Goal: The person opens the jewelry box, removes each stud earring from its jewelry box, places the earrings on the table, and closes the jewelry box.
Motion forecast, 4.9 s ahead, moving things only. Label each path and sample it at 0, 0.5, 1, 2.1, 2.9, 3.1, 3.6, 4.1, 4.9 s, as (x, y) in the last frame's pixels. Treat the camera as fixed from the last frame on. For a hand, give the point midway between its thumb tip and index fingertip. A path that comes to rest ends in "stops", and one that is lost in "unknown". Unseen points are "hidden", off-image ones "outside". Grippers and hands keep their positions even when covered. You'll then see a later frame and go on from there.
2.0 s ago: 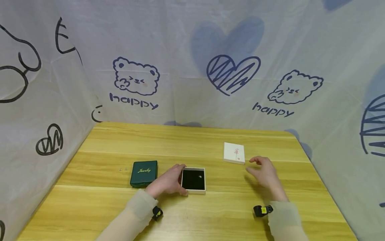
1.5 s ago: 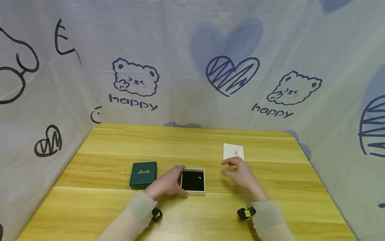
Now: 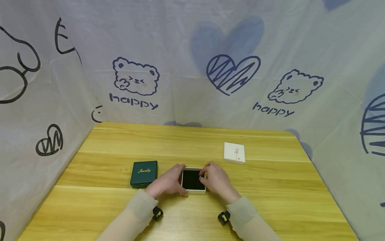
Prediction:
small silver stud earring: (200, 177) (201, 176) hidden hidden hidden hidden hidden (253, 180) (253, 180)
right hand: (198, 175) (198, 175) (198, 176) (221, 171) (250, 174) (251, 176) (251, 177) (252, 174) (244, 159)

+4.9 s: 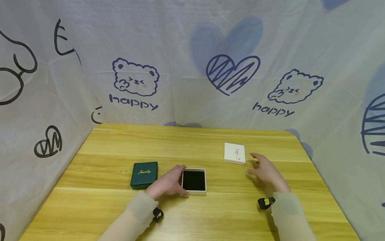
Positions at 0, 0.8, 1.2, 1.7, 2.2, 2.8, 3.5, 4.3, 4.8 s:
white box lid with pink flower: (235, 153) (235, 153) (234, 153) (233, 153) (230, 154) (219, 157) (204, 163) (196, 173) (195, 176)
left hand: (187, 177) (187, 177) (187, 177) (187, 177) (187, 177) (187, 173) (191, 162) (188, 170) (187, 172)
right hand: (244, 159) (235, 152) (235, 151) (234, 152) (231, 152) (220, 155) (206, 161) (199, 170) (197, 174)

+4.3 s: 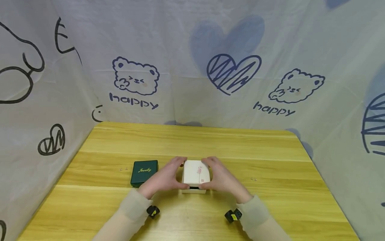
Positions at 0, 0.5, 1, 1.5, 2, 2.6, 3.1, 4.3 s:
white box lid with pink flower: (196, 173) (195, 176) (194, 178) (194, 179) (194, 180) (194, 180) (199, 180) (227, 174)
left hand: (188, 169) (187, 172) (186, 174) (186, 175) (185, 176) (186, 177) (190, 176) (215, 181)
right hand: (199, 170) (197, 173) (196, 175) (196, 176) (196, 177) (196, 177) (201, 177) (228, 172)

